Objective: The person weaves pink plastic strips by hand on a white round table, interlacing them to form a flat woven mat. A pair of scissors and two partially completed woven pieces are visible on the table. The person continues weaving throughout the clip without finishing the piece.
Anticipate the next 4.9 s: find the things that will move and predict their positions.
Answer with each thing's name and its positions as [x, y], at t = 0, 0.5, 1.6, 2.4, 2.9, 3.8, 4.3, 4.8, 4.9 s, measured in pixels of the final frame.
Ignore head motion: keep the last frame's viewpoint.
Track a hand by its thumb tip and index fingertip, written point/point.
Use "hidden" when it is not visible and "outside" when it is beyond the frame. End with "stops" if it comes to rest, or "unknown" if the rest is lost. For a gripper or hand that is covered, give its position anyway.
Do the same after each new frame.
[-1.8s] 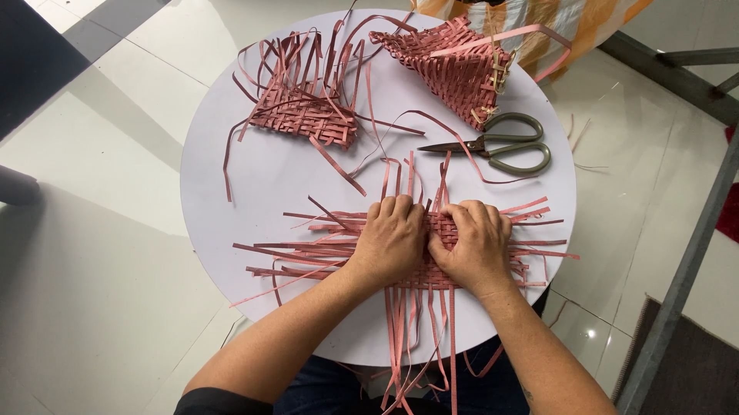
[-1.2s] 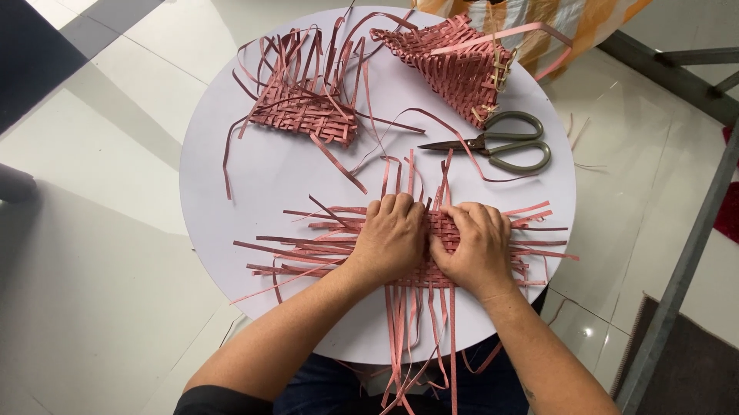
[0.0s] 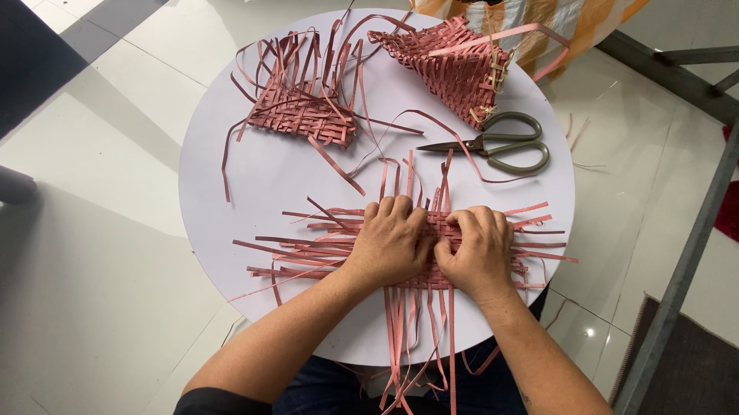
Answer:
left hand: [427, 242]/[415, 227] [425, 243]/[421, 226] [429, 246]/[412, 221] [427, 248]/[412, 227] [428, 248]/[415, 225] [399, 250]/[400, 216] [405, 250]/[411, 219] [390, 242]/[407, 207] [381, 248]/[391, 219]
right hand: [447, 245]/[450, 225] [447, 245]/[449, 222] [443, 242]/[446, 213] [443, 241]/[447, 223] [443, 243]/[446, 225] [438, 240]/[443, 214] [438, 227]/[434, 216] [449, 220]/[447, 210] [453, 223]/[450, 215]

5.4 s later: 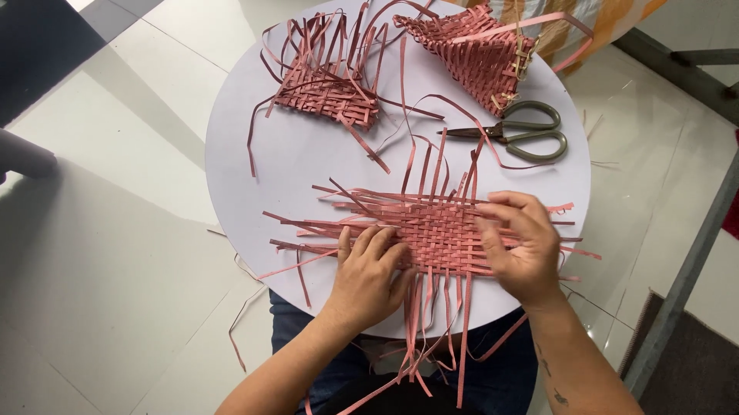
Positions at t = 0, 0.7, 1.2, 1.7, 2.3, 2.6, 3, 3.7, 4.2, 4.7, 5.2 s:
loose pink plastic strip: [484, 131] [484, 131] [484, 131] [484, 131] [484, 131] [484, 131] [481, 120] [514, 149] [570, 197] [628, 261] [567, 240]
small unfinished pink woven piece with loose ends: [328, 91] [328, 91] [328, 91] [328, 91] [328, 91] [302, 88] [299, 64] stops
left hand: [412, 272]/[405, 249] [403, 270]/[397, 264] [276, 145]/[254, 140] [213, 178]/[216, 179] [332, 113]/[336, 110] [359, 108]/[371, 110] [416, 137]/[405, 135] [377, 57]/[386, 51] [553, 193]/[562, 169] [573, 236]/[565, 233] [504, 222]/[513, 204]
right hand: [480, 218]/[479, 209] [495, 205]/[494, 201] [616, 281]/[615, 277] [594, 277]/[593, 273] [604, 281]/[605, 281] [616, 291]/[613, 288] [614, 285]/[613, 282] [510, 294]/[514, 284] [540, 277]/[564, 236] [653, 293]/[576, 274] [596, 248]/[583, 245]

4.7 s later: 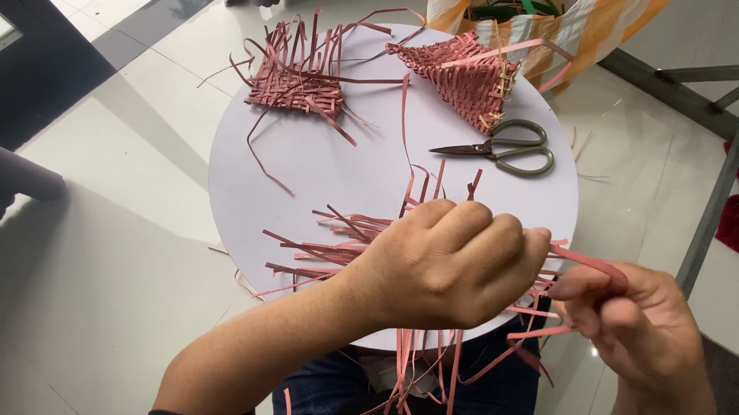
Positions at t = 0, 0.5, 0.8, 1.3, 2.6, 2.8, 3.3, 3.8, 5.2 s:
loose pink plastic strip: [598, 265] [549, 248] [494, 237] [490, 240] [522, 293] [524, 293] [525, 292] [508, 257] hidden
left hand: [534, 240]/[529, 238] [485, 231]/[492, 214] [446, 234]/[447, 231] [440, 229]/[451, 219] [442, 251]/[444, 237] [442, 252]/[444, 237] [440, 251]/[438, 238] [443, 247]/[449, 232] [435, 243]/[454, 228]
right hand: [620, 294]/[555, 279] [575, 255]/[563, 252] [502, 239]/[498, 231] [494, 244]/[491, 246] [440, 278]/[461, 234] [441, 276]/[462, 235] [441, 275]/[461, 236] [471, 249]/[472, 228] unknown

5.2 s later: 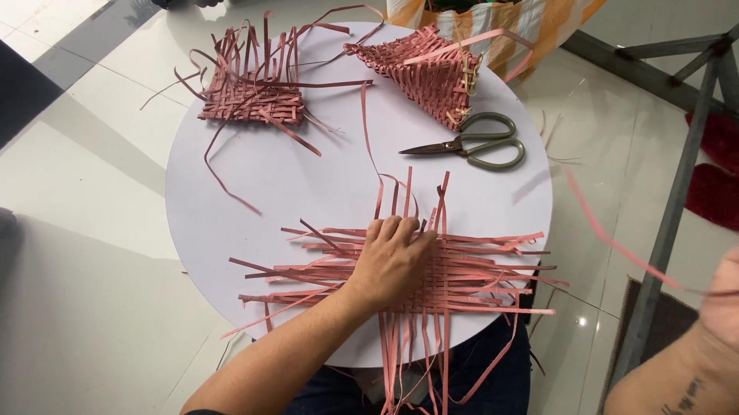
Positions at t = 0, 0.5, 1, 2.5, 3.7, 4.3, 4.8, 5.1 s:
flat pink woven mat: [418, 274] [414, 278] [414, 278] [415, 268] [413, 267] stops
loose pink plastic strip: hidden [500, 244] [433, 274] [548, 240] [546, 265] [533, 275] [534, 270] [529, 263]
left hand: [413, 251]/[431, 233] [430, 251]/[439, 225] [431, 250]/[438, 235] [433, 253]/[434, 228] [421, 237]/[423, 218] [421, 229]/[432, 200] [421, 218]/[425, 213] [423, 215]/[433, 208]

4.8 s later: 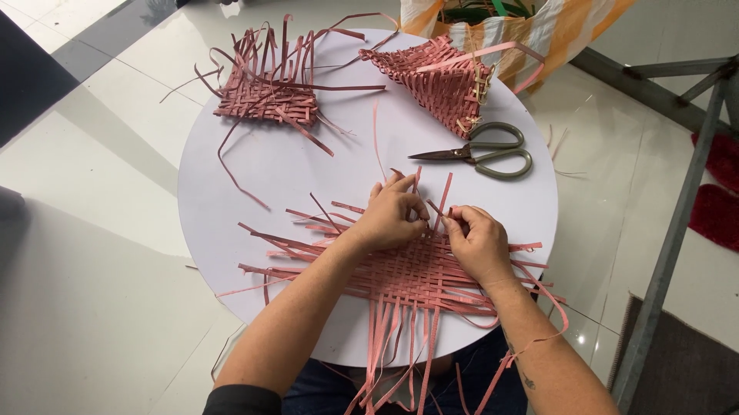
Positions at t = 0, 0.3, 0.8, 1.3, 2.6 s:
loose pink plastic strip: [536, 281] [532, 274] [530, 271] [535, 289] [508, 272]
left hand: [426, 224]/[429, 219] [427, 221]/[437, 215] [431, 219]/[437, 212] [420, 218]/[417, 217] [421, 201]/[424, 201]
right hand: [447, 218]/[446, 219] [444, 219]/[438, 217] [437, 231]/[435, 227] [439, 225]/[436, 228] [431, 227]/[431, 226]

